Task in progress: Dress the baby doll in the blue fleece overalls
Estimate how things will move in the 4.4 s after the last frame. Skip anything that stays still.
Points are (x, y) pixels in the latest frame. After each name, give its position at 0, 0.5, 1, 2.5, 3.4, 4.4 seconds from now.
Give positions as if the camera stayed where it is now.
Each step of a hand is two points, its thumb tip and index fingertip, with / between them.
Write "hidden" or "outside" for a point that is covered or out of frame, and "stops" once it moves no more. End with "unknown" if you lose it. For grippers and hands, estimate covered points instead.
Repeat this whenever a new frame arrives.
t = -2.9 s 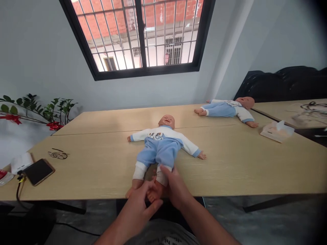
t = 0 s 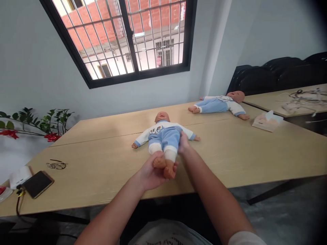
blue fleece overalls: (165, 139) (163, 143) (165, 143) (167, 148) stops
left hand: (164, 152)/(173, 157) (166, 172)/(162, 176) (160, 175)/(155, 178) (150, 137)/(151, 136) stops
right hand: (177, 128)/(168, 132) (168, 148)/(173, 137) (171, 143)/(175, 131) (164, 131)/(163, 129) (154, 132)/(153, 132) (152, 130)/(150, 130)

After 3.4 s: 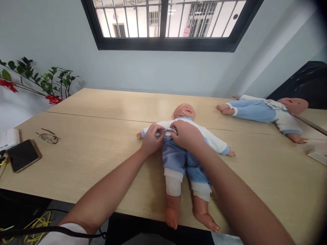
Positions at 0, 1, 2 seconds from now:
left hand: (165, 131)/(165, 130) (165, 133)/(165, 131) (169, 140)/(167, 139)
right hand: (173, 131)/(171, 130) (172, 127)/(168, 125) (172, 129)/(165, 125)

